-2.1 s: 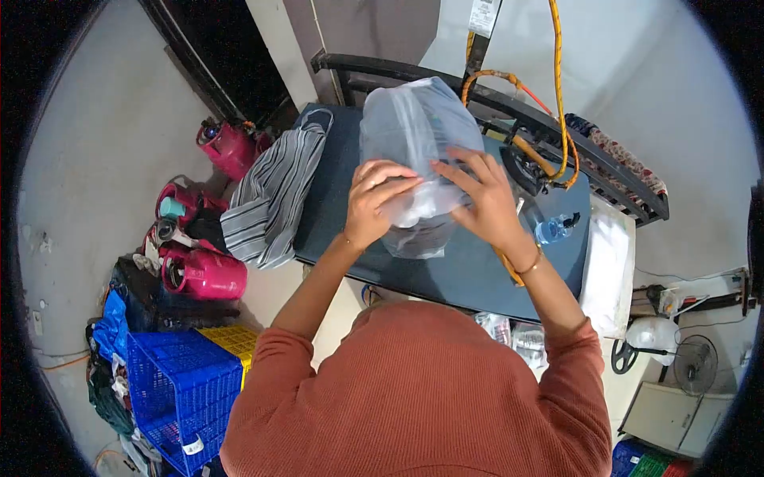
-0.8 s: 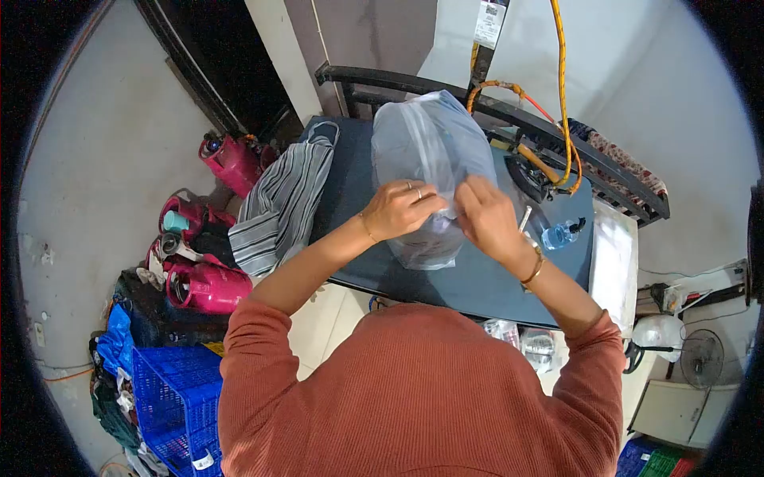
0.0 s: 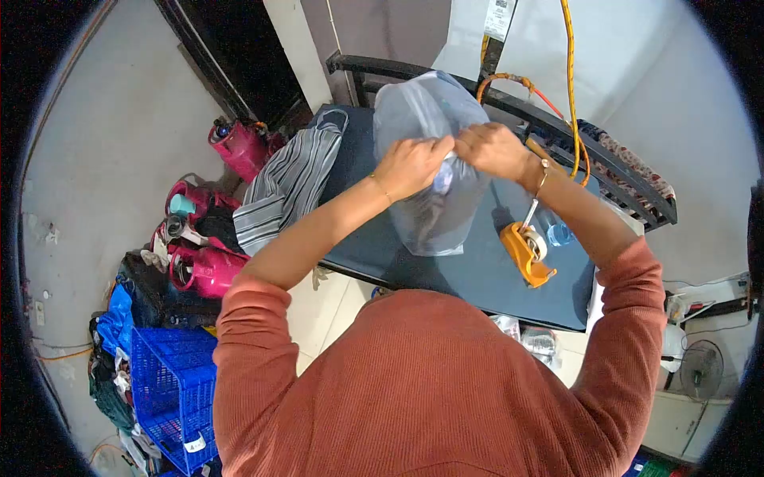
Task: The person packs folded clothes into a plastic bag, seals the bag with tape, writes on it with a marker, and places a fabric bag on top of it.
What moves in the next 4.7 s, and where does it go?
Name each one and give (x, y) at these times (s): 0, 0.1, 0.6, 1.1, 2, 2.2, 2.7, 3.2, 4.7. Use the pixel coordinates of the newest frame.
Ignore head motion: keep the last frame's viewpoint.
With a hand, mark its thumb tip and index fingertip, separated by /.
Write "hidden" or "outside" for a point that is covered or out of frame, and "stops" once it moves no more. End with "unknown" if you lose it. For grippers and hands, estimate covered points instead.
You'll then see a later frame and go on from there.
clear plastic bag of folded clothes: (430, 167) (435, 155) (462, 145) (471, 152) (455, 137) (453, 135) (450, 128) (449, 132) (450, 137)
left hand: (440, 157)/(441, 149) (456, 158)/(462, 146) (472, 187)/(491, 176) (468, 181)/(496, 174) (467, 187)/(489, 179) (469, 188)/(487, 181) (475, 160)/(479, 144) (486, 143)/(484, 138) (466, 197)/(479, 182)
right hand: (469, 152)/(465, 147) (484, 150)/(483, 144) (550, 246)/(558, 243) (557, 279)/(550, 275) (502, 164)/(503, 180) (507, 162)/(515, 176) (504, 132)/(493, 138) (507, 137)/(495, 132) (521, 145)/(509, 155)

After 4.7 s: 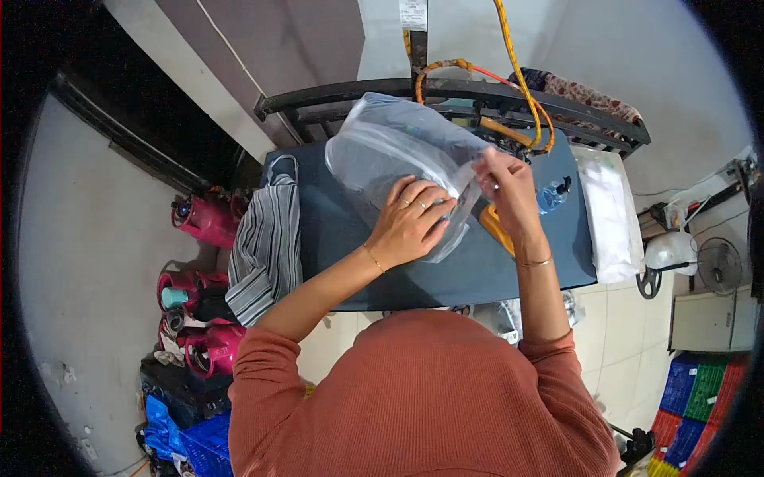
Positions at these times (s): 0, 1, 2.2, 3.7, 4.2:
clear plastic bag of folded clothes: (406, 165) (364, 238) (364, 247) (394, 149) (397, 144)
left hand: (444, 225)/(452, 206) (300, 246)/(297, 227) (261, 265)/(286, 266) (298, 130)/(315, 135) (432, 131)/(431, 114)
right hand: (485, 155)/(475, 168) (462, 218)/(472, 225) (446, 190)/(449, 199) (451, 99)/(451, 106) (414, 6)/(430, 8)

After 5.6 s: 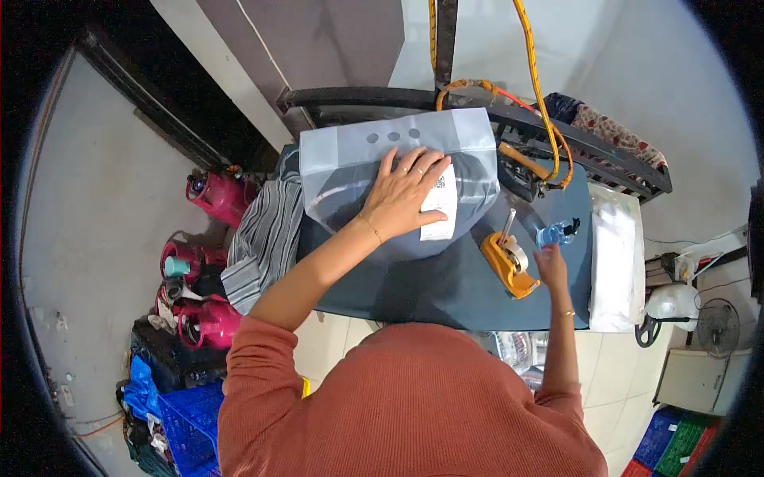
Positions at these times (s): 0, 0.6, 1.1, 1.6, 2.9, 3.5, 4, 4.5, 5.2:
clear plastic bag of folded clothes: (400, 181) (403, 184) (401, 183) (400, 183) (380, 187) (373, 191) stops
white marker pen: (509, 223) (509, 223) (509, 223) (512, 225) (400, 207) (362, 136) (382, 122) (394, 125) (403, 115)
black marker cap: hidden hidden hidden hidden (364, 233) (376, 260) stops
right hand: (535, 252)/(544, 244) (534, 301)/(533, 300) (436, 231)/(432, 249) (503, 235)/(522, 230) (370, 227)/(369, 221) (348, 173)/(356, 173) (357, 158)/(365, 160) (377, 156)/(388, 158) (381, 143)/(394, 151)

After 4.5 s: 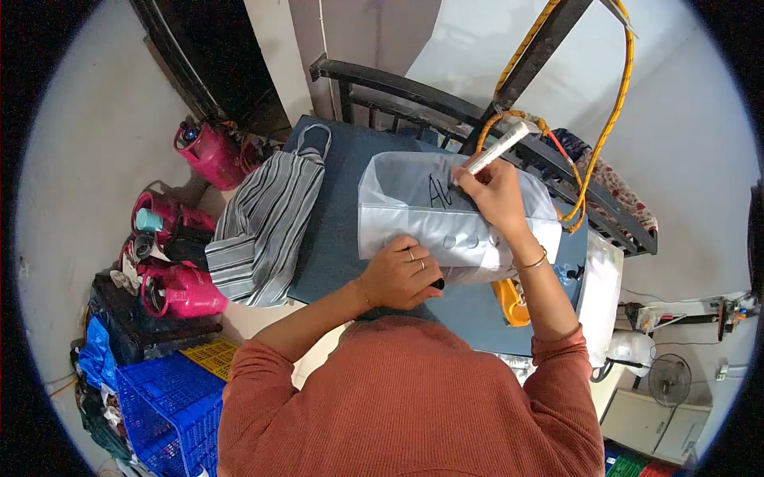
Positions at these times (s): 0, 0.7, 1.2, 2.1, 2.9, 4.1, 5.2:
clear plastic bag of folded clothes: (454, 215) (456, 217) (456, 216) (455, 217) (463, 219) (475, 230) (467, 224)
white marker pen: (493, 153) (503, 146) (516, 156) (534, 153) (548, 159) (552, 210) (501, 237)
black marker cap: (438, 284) (439, 283) (438, 283) (437, 282) (436, 281) (437, 272) (447, 261)
left hand: (442, 297)/(432, 279) (444, 298)/(430, 278) (445, 297)/(431, 277) (444, 294)/(429, 276) (445, 293)/(432, 274) (447, 281)/(429, 268) (446, 270)/(441, 259)
right hand: (462, 176)/(469, 181) (470, 164)/(476, 174) (485, 176)/(491, 185) (508, 172)/(512, 177) (523, 172)/(525, 178) (527, 221)/(529, 225) (464, 253)/(464, 255)

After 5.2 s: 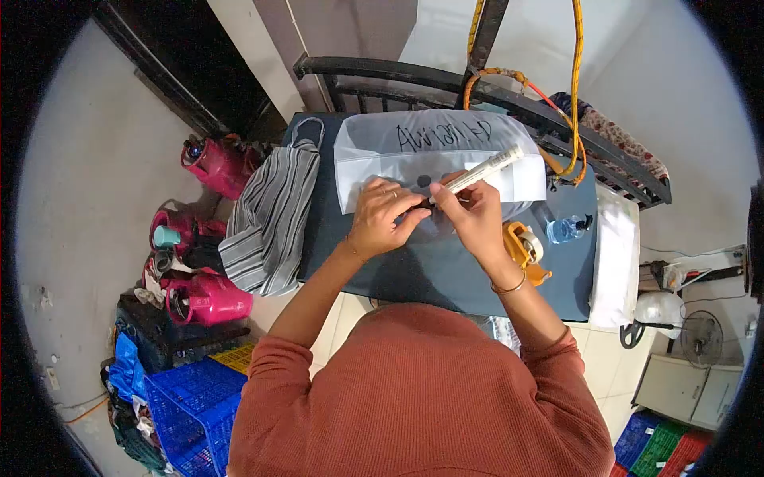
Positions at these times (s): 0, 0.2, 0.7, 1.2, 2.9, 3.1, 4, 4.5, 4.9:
clear plastic bag of folded clothes: (438, 165) (438, 166) (449, 232) (443, 248) (435, 248) stops
grey striped fabric bag: (270, 218) (270, 218) (270, 218) (270, 218) (265, 149) (285, 159) (301, 33) (405, 105) (423, 115)
white marker pen: (477, 174) (472, 187) (578, 192) (521, 217) hidden hidden hidden hidden hidden
left hand: (426, 214)/(419, 203) (427, 213)/(418, 205) (371, 282)/(329, 266) (390, 326)/(367, 301) (147, 180)/(137, 176) (208, 190)/(189, 174) (152, 83)/(152, 71) (361, 168)/(352, 145) (348, 148)/(341, 129)
right hand: (434, 188)/(437, 192) (428, 206)/(430, 203) (558, 196)/(558, 199) (528, 232)/(529, 233) (264, 134)/(282, 118) (257, 137)/(290, 133) outside (515, 149)/(520, 130) (511, 168)/(514, 156)

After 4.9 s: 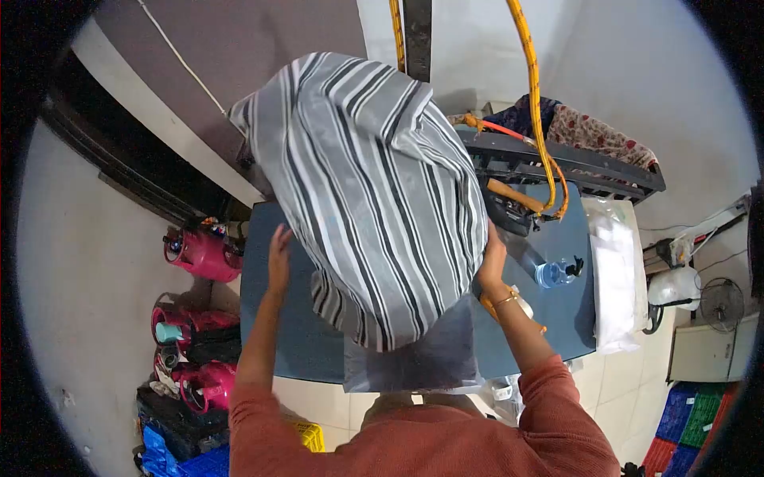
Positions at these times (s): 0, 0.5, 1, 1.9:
grey striped fabric bag: (370, 197) (373, 185) (375, 206) (354, 275)
left hand: (302, 251)/(291, 230) (338, 214)/(331, 200) (346, 271)/(341, 254) (326, 367)/(322, 349)
right hand: (478, 240)/(479, 224) (469, 215)/(466, 214) (455, 271)/(457, 271) (448, 322)/(449, 312)

